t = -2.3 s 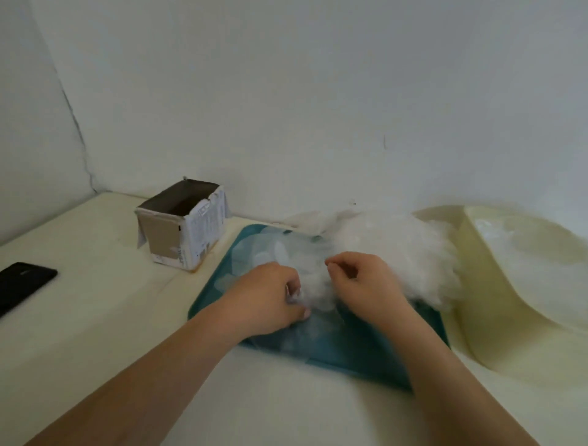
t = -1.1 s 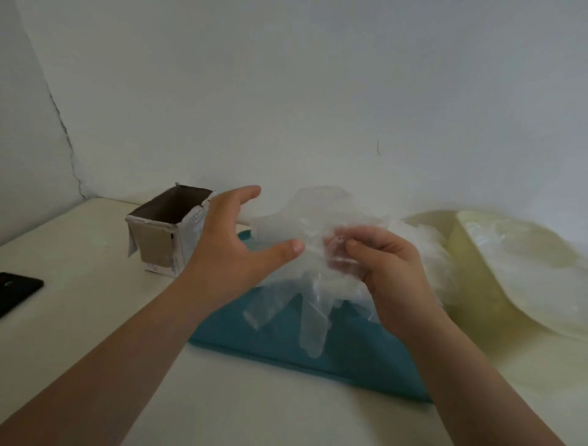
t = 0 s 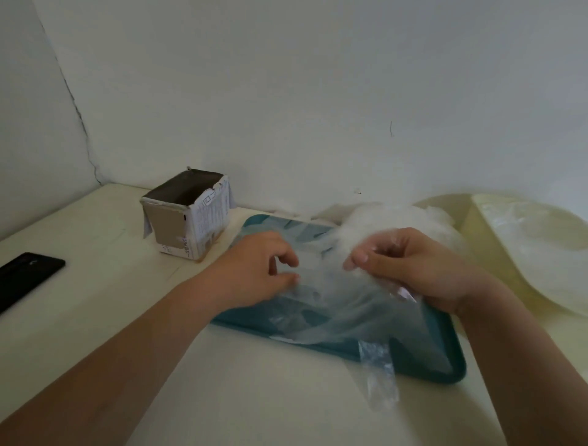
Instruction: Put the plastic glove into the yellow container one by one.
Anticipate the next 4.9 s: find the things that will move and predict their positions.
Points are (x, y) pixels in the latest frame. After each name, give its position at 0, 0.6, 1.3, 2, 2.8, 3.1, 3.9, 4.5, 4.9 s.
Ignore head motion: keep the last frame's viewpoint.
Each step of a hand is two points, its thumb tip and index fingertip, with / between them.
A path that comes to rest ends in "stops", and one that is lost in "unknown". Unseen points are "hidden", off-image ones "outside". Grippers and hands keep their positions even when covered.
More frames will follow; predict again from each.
clear plastic glove: (349, 305) (321, 303) (310, 276) (360, 242) (571, 183) (586, 249) (536, 265) hidden hidden
clear plastic glove: hidden hidden hidden hidden hidden hidden (347, 303) (312, 283) (301, 280)
left hand: (302, 277)/(296, 266) (265, 252)/(267, 258) (299, 262)/(283, 242) (313, 179)/(319, 190) outside (537, 223)/(573, 208) (473, 192)/(488, 172) (295, 268)/(280, 262) (275, 264)/(271, 270)
right hand: (360, 254)/(348, 266) (332, 267)/(329, 277) (331, 233)/(326, 250) (439, 169)/(423, 172) (564, 196)/(550, 197) outside (494, 283)/(474, 256) (343, 245)/(329, 238) (325, 251)/(321, 236)

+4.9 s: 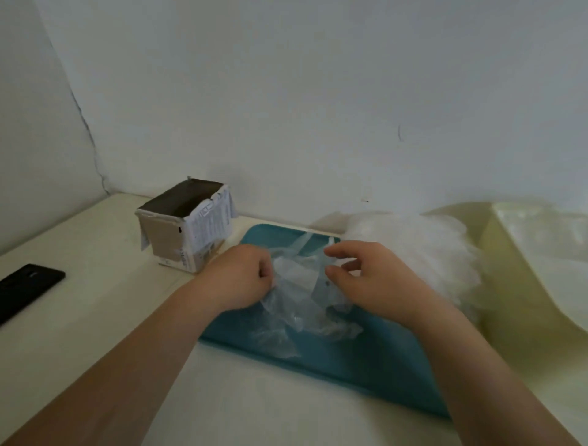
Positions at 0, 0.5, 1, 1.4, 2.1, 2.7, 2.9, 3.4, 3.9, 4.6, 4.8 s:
clear plastic glove: (301, 296) (316, 274) (324, 282) (302, 289) (310, 300) (361, 290) (445, 300) (584, 179) outside (567, 275) (564, 284)
left hand: (274, 278)/(270, 284) (292, 249)/(296, 253) (306, 266)/(310, 267) (252, 233)/(259, 218) (271, 240)/(276, 227) (319, 191)/(323, 188) (391, 229)/(401, 231) (544, 107)/(561, 109) outside (490, 208)/(486, 189) (455, 311)/(460, 251)
right hand: (327, 265)/(322, 248) (358, 201)/(362, 188) (376, 193)/(314, 248) (345, 256)/(333, 252) (309, 254)/(303, 256) (392, 219)/(392, 228) (464, 204)/(461, 214) outside outside (503, 298)/(485, 268) (513, 290)/(493, 271)

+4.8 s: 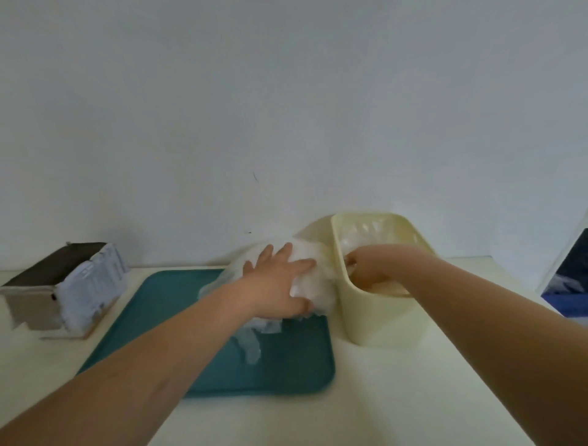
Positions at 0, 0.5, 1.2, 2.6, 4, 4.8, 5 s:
clear plastic glove: hidden hidden (222, 303) (219, 310) (297, 241) (384, 240) (389, 247)
left hand: (312, 306)/(314, 258) (271, 300)/(274, 257) (190, 300)/(191, 296) (171, 307)/(143, 314) (240, 210)/(239, 208) (365, 204)/(367, 193) (370, 232)/(374, 220)
right hand: (351, 279)/(344, 267) (248, 256)/(233, 244) (228, 295)/(237, 280) (214, 265)/(221, 277) (341, 199)/(336, 202) (397, 219)/(391, 217) (434, 177)/(433, 161)

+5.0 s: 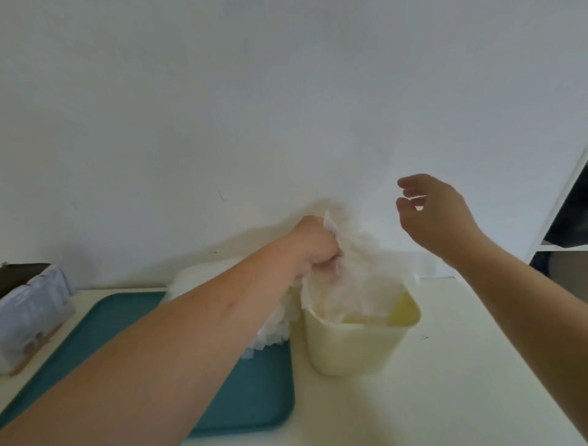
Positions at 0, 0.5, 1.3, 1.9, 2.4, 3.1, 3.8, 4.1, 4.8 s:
clear plastic glove: (354, 271) (340, 280) hidden hidden hidden hidden hidden hidden hidden
clear plastic glove: hidden hidden hidden (183, 325) (132, 299) (165, 350) (156, 297) (195, 268) (319, 230)
left hand: (336, 256)/(340, 244) (280, 239)/(283, 223) (183, 353)/(189, 328) (159, 319)/(155, 310) (124, 284)/(115, 289) (153, 300)/(143, 306) (122, 275)/(129, 275) (148, 250)/(160, 247) (297, 195)/(302, 186)
right hand: (395, 204)/(395, 187) (311, 304)/(317, 294) (200, 315)/(201, 286) (193, 313)/(204, 296) (150, 306)/(187, 239) (179, 292)/(178, 292) (195, 253)/(189, 267) (219, 214)/(216, 223) (350, 251)/(349, 251)

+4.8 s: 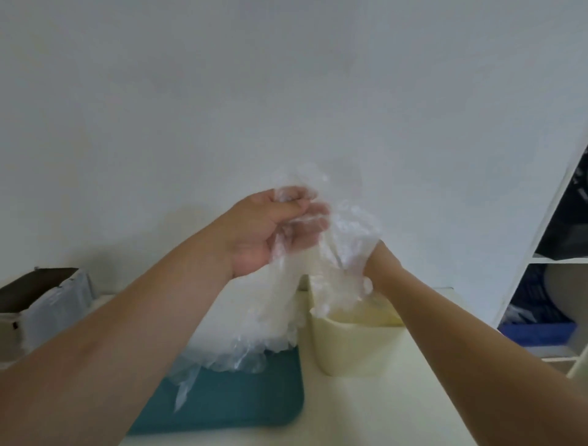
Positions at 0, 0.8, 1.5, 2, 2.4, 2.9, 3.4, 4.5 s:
clear plastic glove: (326, 239) (345, 283) hidden hidden hidden hidden hidden hidden
clear plastic glove: hidden hidden hidden (208, 326) (191, 315) (205, 336) (204, 352) (203, 326)
left hand: (309, 207)/(314, 199) (311, 244)/(311, 232) (206, 318)/(203, 292) (187, 326)/(194, 324) (175, 291)/(179, 288) (175, 306)/(176, 292) (174, 301)/(174, 297) (163, 298)/(177, 291)
right hand: (354, 260)/(352, 260) (316, 298)/(321, 273) (229, 281)/(215, 270) (213, 302)/(216, 284) (198, 276)/(214, 258) (209, 285)/(209, 290) (194, 305)/(203, 312) (194, 295)/(191, 295)

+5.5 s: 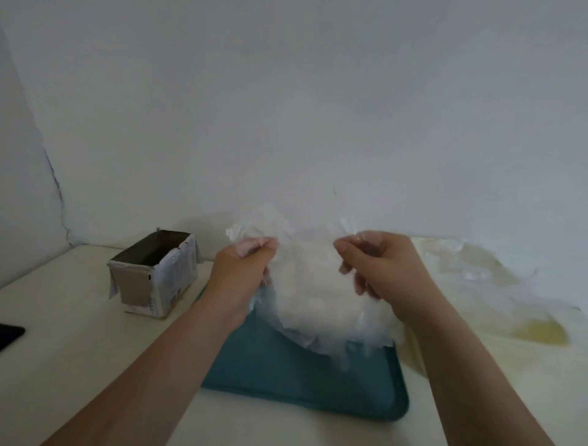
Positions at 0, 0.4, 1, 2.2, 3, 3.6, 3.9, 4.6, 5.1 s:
clear plastic glove: (303, 271) (411, 239) (470, 276) hidden hidden hidden hidden hidden hidden
clear plastic glove: hidden hidden hidden hidden (290, 296) (284, 282) (284, 301) (286, 305) (285, 308)
left hand: (275, 240)/(278, 243) (356, 207)/(367, 205) (451, 261)/(458, 250) (316, 272)/(320, 263) (278, 278)/(275, 273) (278, 264)/(278, 270) (280, 251)/(284, 262) (266, 252)/(270, 249) (277, 256)/(275, 250)
right hand: (343, 244)/(340, 251) (477, 224)/(478, 236) (480, 256)/(484, 242) (410, 264)/(392, 245) (306, 293)/(309, 264) (302, 277)/(310, 286) (293, 286)/(309, 290) (308, 275)/(316, 259) (286, 275)/(290, 268)

